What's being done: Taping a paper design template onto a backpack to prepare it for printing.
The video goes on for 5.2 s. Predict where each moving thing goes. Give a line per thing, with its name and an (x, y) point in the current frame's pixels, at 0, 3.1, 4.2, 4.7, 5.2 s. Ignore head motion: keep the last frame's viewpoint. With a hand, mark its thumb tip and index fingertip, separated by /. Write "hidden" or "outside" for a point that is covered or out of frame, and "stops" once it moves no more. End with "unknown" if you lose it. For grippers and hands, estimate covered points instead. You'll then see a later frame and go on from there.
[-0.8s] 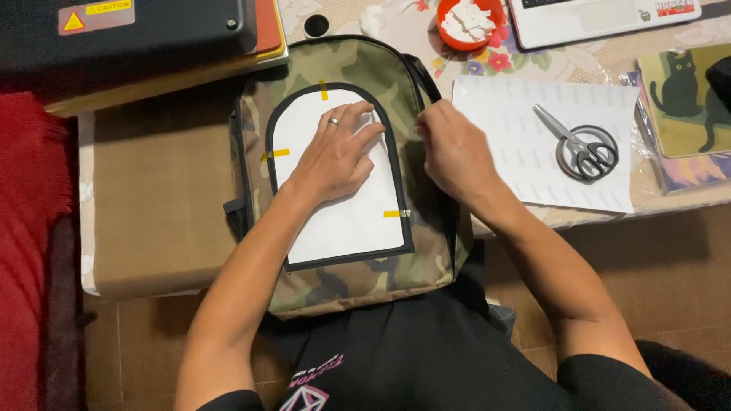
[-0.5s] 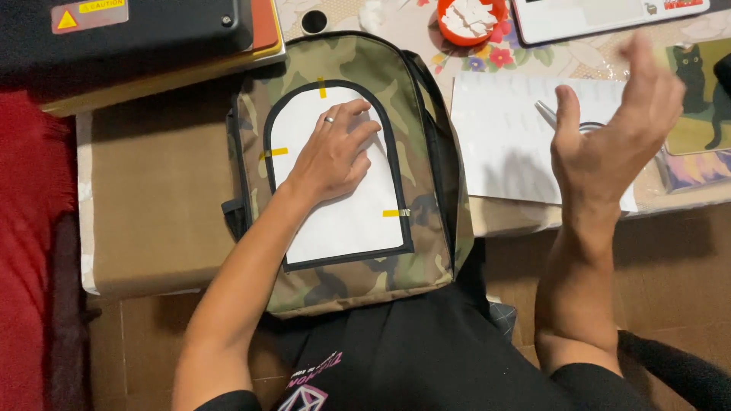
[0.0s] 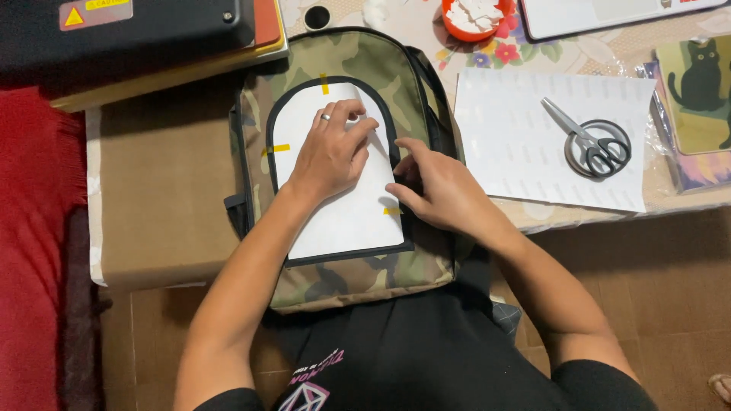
white arch-shaped paper template with yellow tape tabs: (338, 175) (292, 64) (331, 171) stops
left hand: (359, 138)/(372, 129) (250, 73)/(259, 54) (323, 248)/(335, 237) (335, 251)/(347, 233) (339, 250)/(352, 230)
right hand: (394, 188)/(399, 144) (418, 197)/(422, 187) (397, 170)/(390, 157) (394, 156)/(387, 140) (396, 144)/(386, 130)

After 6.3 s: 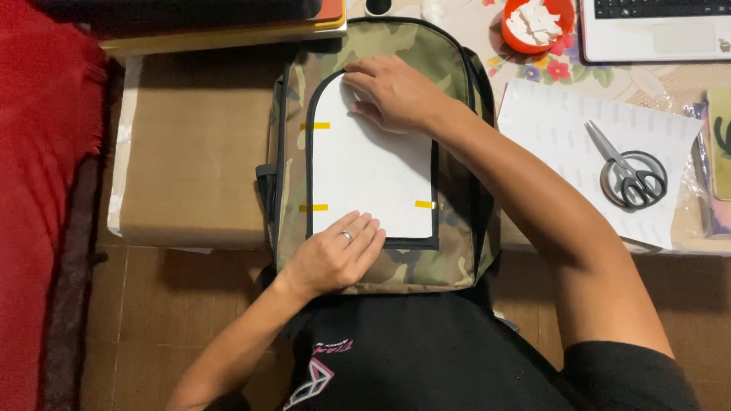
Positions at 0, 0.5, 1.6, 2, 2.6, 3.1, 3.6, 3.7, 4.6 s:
left hand: (374, 237)/(383, 233) (387, 254)/(390, 242) (358, 243)/(371, 228) (360, 241)/(372, 224) (357, 239)/(370, 224) (369, 241)/(369, 223) (367, 241)/(365, 225) (367, 241)/(364, 224) (361, 240)/(352, 210)
right hand: (352, 109)/(344, 80) (350, 114)/(344, 83) (344, 125)/(346, 90) (329, 130)/(335, 92) (323, 143)/(324, 105) (326, 144)/(324, 108) (325, 141)/(321, 111) (324, 143)/(320, 116) (323, 141)/(317, 122)

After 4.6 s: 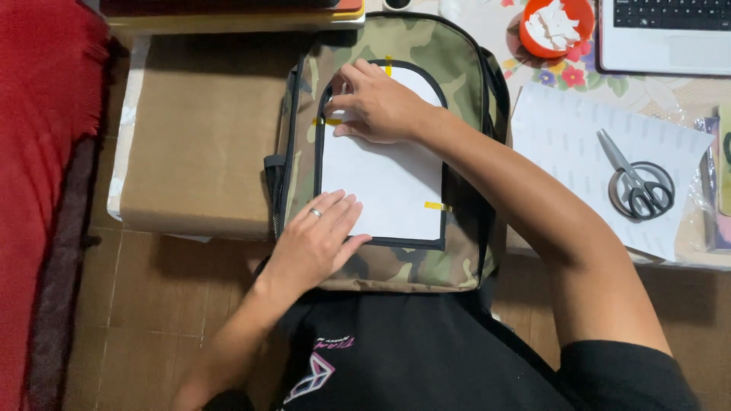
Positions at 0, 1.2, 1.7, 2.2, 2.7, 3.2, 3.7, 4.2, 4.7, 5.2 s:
left hand: (368, 237)/(361, 206) (313, 116)/(307, 120) (324, 142)/(324, 141) (324, 140)/(320, 130) (319, 149)/(326, 130) (319, 138)/(313, 142) (317, 150)/(313, 135) (318, 153)/(314, 135) (315, 151)/(318, 126) (316, 152)/(316, 131)
right hand: (334, 135)/(330, 115) (332, 132)/(329, 112) (332, 132)/(331, 117) (331, 140)/(330, 113) (332, 148)/(330, 111) (323, 143)/(330, 113) (327, 150)/(330, 114) stops

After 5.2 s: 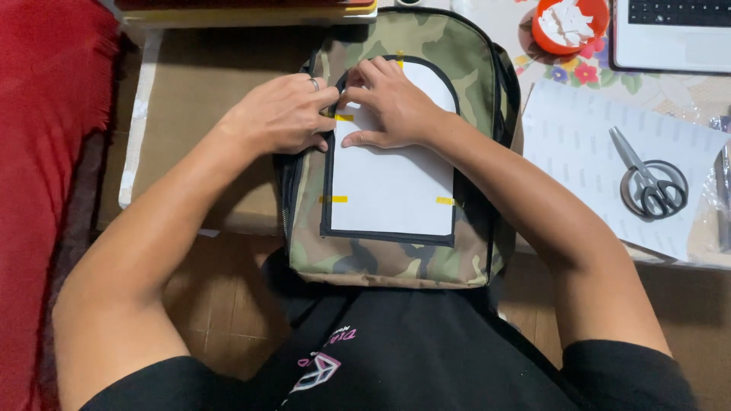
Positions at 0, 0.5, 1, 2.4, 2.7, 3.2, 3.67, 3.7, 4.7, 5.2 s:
left hand: (323, 150)/(324, 129) (326, 148)/(330, 142) (325, 140)/(318, 148) (332, 169)/(320, 178) (332, 180)/(323, 183) (334, 195)/(324, 195) (323, 179)/(323, 190) (323, 178)/(323, 188) (320, 163)/(323, 174) (319, 164)/(322, 175)
right hand: (340, 148)/(341, 111) (337, 146)/(343, 113) (372, 226)/(368, 151) (384, 236)/(388, 181) (385, 236)/(384, 185) (386, 238)/(364, 202) (367, 242)/(360, 203) (362, 242)/(359, 204) (330, 218)/(334, 193) (333, 218)/(336, 197)

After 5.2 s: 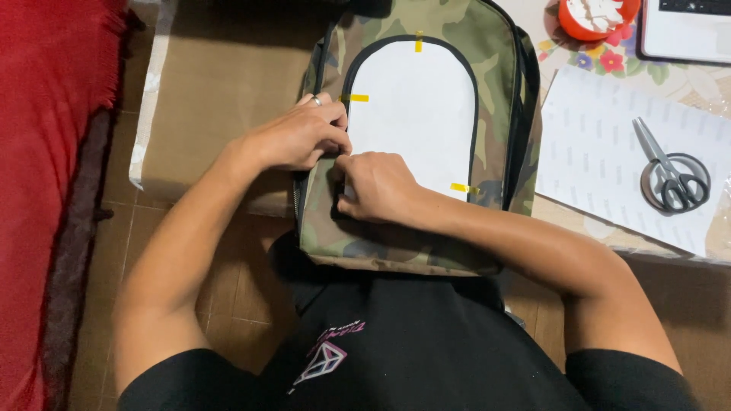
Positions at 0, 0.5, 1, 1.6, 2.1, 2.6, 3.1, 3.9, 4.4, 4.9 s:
left hand: (332, 147)/(336, 158) (328, 149)/(334, 157) (331, 150)/(335, 157) (332, 154)/(331, 159) (334, 157)/(338, 159) (332, 160)/(329, 160) (335, 163)/(331, 158) (346, 179)/(336, 181) (335, 180)/(336, 189) (329, 181)/(335, 188)
right hand: (346, 202)/(348, 181) (338, 189)/(349, 176) (335, 187)/(348, 177) (336, 184)/(346, 177) (351, 191)/(351, 184) (344, 197)/(347, 175) (350, 190)/(347, 180) (362, 216)/(358, 189) (363, 216)/(357, 192) (356, 217)/(354, 192)

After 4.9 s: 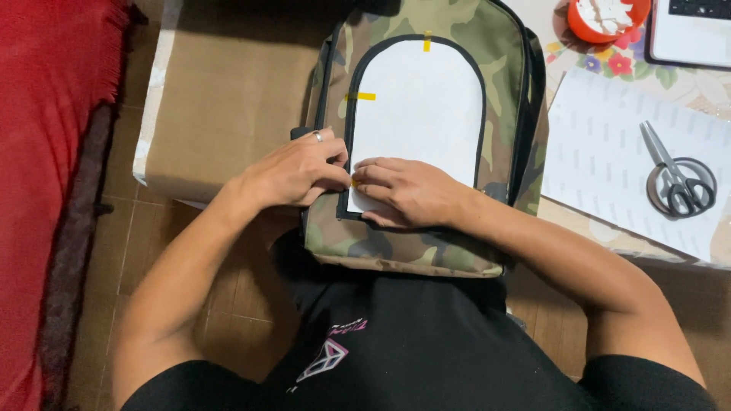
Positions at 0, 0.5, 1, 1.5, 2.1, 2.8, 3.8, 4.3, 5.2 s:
left hand: (332, 180)/(339, 188) (343, 177)/(342, 178) (352, 129)/(344, 130) (349, 119)/(336, 130) (351, 121)/(342, 131) (349, 121)/(345, 125) (347, 118)/(345, 123) (345, 118)/(345, 123) (363, 138)/(360, 124)
right hand: (360, 217)/(358, 191) (364, 217)/(353, 184) (384, 197)/(372, 173) (442, 196)/(458, 131) (444, 174)/(463, 128) (451, 146)/(469, 109) (475, 133)/(484, 104) (462, 133)/(478, 102) (435, 137)/(443, 107)

